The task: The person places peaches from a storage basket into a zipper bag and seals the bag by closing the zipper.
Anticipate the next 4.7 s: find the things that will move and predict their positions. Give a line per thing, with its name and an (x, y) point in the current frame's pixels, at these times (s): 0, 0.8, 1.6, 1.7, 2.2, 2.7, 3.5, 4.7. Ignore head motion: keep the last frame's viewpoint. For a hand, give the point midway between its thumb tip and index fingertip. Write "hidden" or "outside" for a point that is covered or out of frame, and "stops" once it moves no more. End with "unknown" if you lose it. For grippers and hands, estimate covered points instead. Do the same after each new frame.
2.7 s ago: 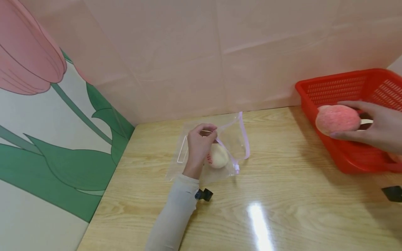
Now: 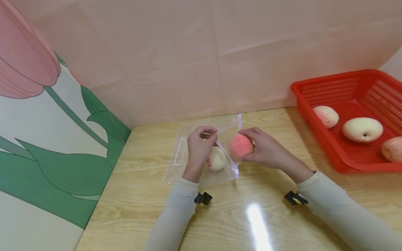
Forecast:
pink and cream peach: (241, 146) (235, 154) (233, 158) (232, 158) (226, 159) (225, 158) (222, 158) (217, 157)
right hand: (247, 146) (241, 151) (244, 155) (243, 156) (237, 156) (238, 156) (239, 157) (242, 159)

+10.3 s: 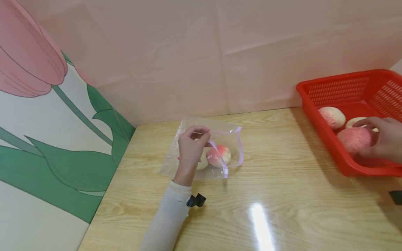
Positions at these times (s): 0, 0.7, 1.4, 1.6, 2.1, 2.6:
mottled pink peach: (355, 141) (356, 131) (355, 126) (353, 125) (350, 121) (330, 121)
right hand: (364, 141) (360, 130) (359, 125) (357, 123) (355, 118) (336, 122)

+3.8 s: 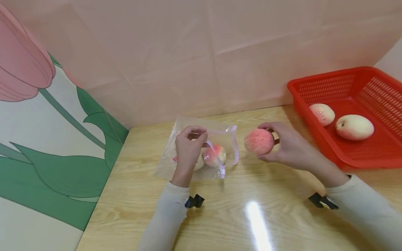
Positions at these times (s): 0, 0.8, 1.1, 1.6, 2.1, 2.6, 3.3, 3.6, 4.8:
mottled pink peach: (259, 142) (238, 151) (235, 152) (228, 154) (223, 154) (219, 157) (219, 158) (217, 158) (213, 159)
right hand: (266, 143) (246, 151) (244, 153) (236, 154) (233, 153) (232, 155) (234, 156) (233, 156) (236, 157)

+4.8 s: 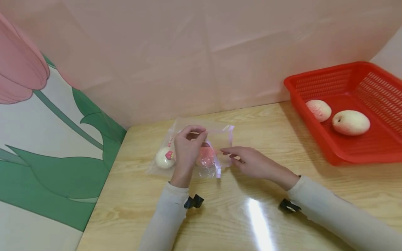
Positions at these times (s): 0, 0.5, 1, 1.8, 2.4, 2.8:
right hand: (234, 155) (285, 128) (330, 117) unknown

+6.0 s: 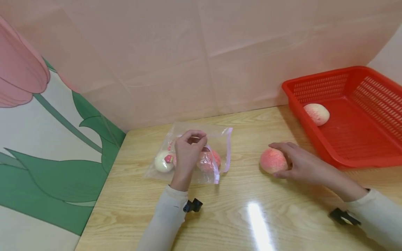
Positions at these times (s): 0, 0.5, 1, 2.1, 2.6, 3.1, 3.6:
large cream and pink peach: (274, 160) (276, 162) (273, 161) (233, 160) (229, 162) (224, 159) (222, 157)
right hand: (279, 161) (282, 163) (279, 161) (241, 159) (235, 162) (229, 157) (228, 156)

